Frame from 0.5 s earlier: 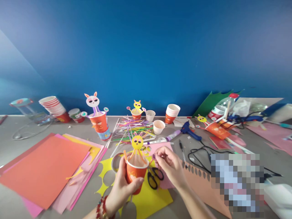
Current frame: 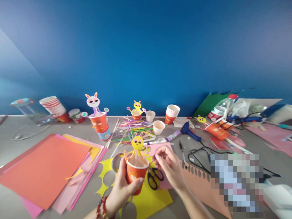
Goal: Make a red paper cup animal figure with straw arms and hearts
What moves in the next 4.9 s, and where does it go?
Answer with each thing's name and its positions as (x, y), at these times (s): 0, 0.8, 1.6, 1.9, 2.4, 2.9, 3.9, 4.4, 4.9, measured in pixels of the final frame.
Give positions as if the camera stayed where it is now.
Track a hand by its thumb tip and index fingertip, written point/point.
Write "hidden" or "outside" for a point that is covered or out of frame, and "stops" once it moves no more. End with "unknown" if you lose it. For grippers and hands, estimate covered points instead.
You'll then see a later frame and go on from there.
red paper cup figure with yellow animal face: (137, 172) (137, 173) (137, 172) (136, 172) (122, 159) (125, 162) (104, 169) (100, 168) (100, 168)
small pink paper circle with purple heart: hidden hidden hidden hidden (133, 177) (135, 180) (141, 167) (141, 169) (140, 167)
left hand: (141, 175)/(132, 154) (142, 178)/(132, 154) (142, 177)/(131, 153) (141, 175)/(131, 152) (125, 157)/(116, 143) (127, 163)/(120, 146) (103, 165)/(92, 151) (141, 171)/(141, 176) (138, 168)/(139, 175)
right hand: (156, 154)/(157, 157) (152, 155)/(157, 164) (156, 152)/(157, 161) (158, 151)/(158, 159) (142, 168)/(140, 168) (137, 177)/(134, 178) (143, 164)/(142, 163) (144, 166)/(145, 168) (145, 167)/(142, 170)

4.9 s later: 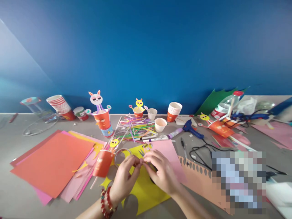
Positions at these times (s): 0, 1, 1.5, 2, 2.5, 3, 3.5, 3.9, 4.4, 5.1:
right hand: (146, 162)/(143, 165) (147, 163)/(144, 167) (146, 163)/(142, 168) (145, 163)/(141, 165) (146, 164)/(141, 165) (153, 153)/(148, 151) (148, 161)/(147, 164) (146, 164)/(148, 166) (145, 162)/(145, 164) (144, 163)/(147, 167)

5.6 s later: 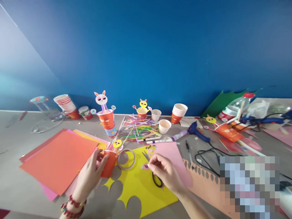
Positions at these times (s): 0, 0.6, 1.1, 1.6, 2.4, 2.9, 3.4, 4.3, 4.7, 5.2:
red paper cup figure with yellow animal face: (109, 163) (121, 166) (143, 166) (143, 166) (146, 179) stops
small pink paper circle with purple heart: (146, 166) (150, 173) (151, 176) (167, 160) (142, 151) (141, 151) (140, 151) (140, 152) (142, 154) (144, 156)
left hand: (106, 155)/(103, 151) (123, 167)/(113, 149) (133, 153)/(135, 145) (136, 149)/(139, 149) (141, 154)/(144, 155) (141, 154)/(144, 154) (140, 153)/(142, 156) (141, 154)/(142, 158) (142, 156)/(145, 160) (143, 157)/(146, 159)
right hand: (148, 162)/(151, 167) (154, 170)/(156, 173) (156, 172)/(159, 179) (172, 159)/(173, 165) (144, 145)/(146, 150) (144, 146)/(145, 151) (142, 146)/(144, 151) (142, 148)/(143, 147) (143, 153)/(144, 154) (145, 154)/(145, 155)

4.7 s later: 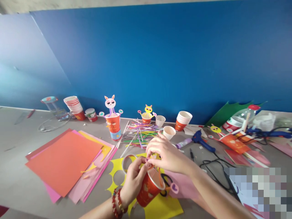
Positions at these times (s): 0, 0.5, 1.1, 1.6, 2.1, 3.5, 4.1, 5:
red paper cup figure with yellow animal face: (150, 187) (150, 187) (150, 187) (151, 188) (152, 188) (152, 178) (151, 178) (153, 176)
small pink paper circle with purple heart: (148, 160) (149, 162) (149, 163) (149, 162) (148, 161) (139, 156) (139, 156) (140, 154)
left hand: (148, 162)/(150, 166) (149, 163)/(151, 166) (150, 164)/(153, 167) (151, 164)/(153, 168) (149, 163)/(152, 168) (140, 155)/(141, 158) (135, 153)/(138, 158) (142, 153)/(140, 159)
right hand: (149, 159)/(150, 160) (150, 160)/(151, 161) (149, 160)/(151, 163) (150, 161)/(151, 164) (154, 153)/(151, 145) (152, 188)/(149, 176) (153, 188)/(148, 172) (155, 185)/(149, 172)

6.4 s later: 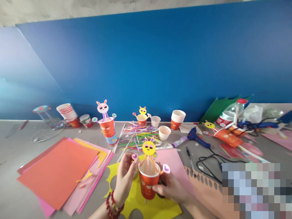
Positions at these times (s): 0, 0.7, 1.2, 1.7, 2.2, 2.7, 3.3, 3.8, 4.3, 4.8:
red paper cup figure with yellow animal face: (149, 178) (154, 168) (143, 158) (152, 155) (150, 145) (154, 149) (144, 143) (148, 147) (153, 152) (139, 139)
small pink paper circle with purple heart: (135, 157) (140, 148) (127, 143) (136, 138) (134, 128) (139, 135) (127, 129) (132, 131) (139, 137) (122, 127)
left hand: (137, 158)/(136, 159) (152, 179)/(149, 157) (146, 167)/(141, 151) (155, 164)/(147, 147) (153, 150)/(143, 135) (156, 158)/(147, 140) (147, 150)/(138, 135) (150, 153)/(142, 138) (155, 160)/(147, 142) (143, 145)/(134, 131)
right hand: (150, 187)/(145, 174) (155, 176)/(150, 169) (149, 173)/(147, 164) (150, 173)/(148, 176) (149, 172)/(148, 177) (152, 167)/(151, 173) (146, 172)/(147, 179) (147, 172)/(148, 179) unknown

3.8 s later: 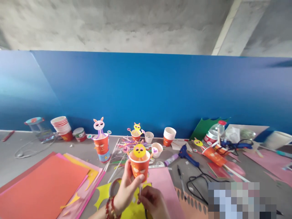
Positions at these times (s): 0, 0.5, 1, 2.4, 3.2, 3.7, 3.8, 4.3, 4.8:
red paper cup figure with yellow animal face: (140, 166) (145, 172) (132, 158) (143, 170) (116, 163) (125, 172) (126, 172) (129, 135) (134, 126)
small pink paper circle with purple heart: (126, 149) (132, 155) (116, 144) (131, 151) (99, 154) (112, 159) (113, 159) (117, 129) (126, 119)
left hand: (141, 173)/(135, 156) (146, 181)/(139, 160) (135, 165)/(128, 149) (144, 177)/(140, 160) (119, 173)/(113, 154) (126, 184)/(124, 163) (126, 183)/(124, 164) (133, 142)/(129, 133) (136, 130)/(132, 124)

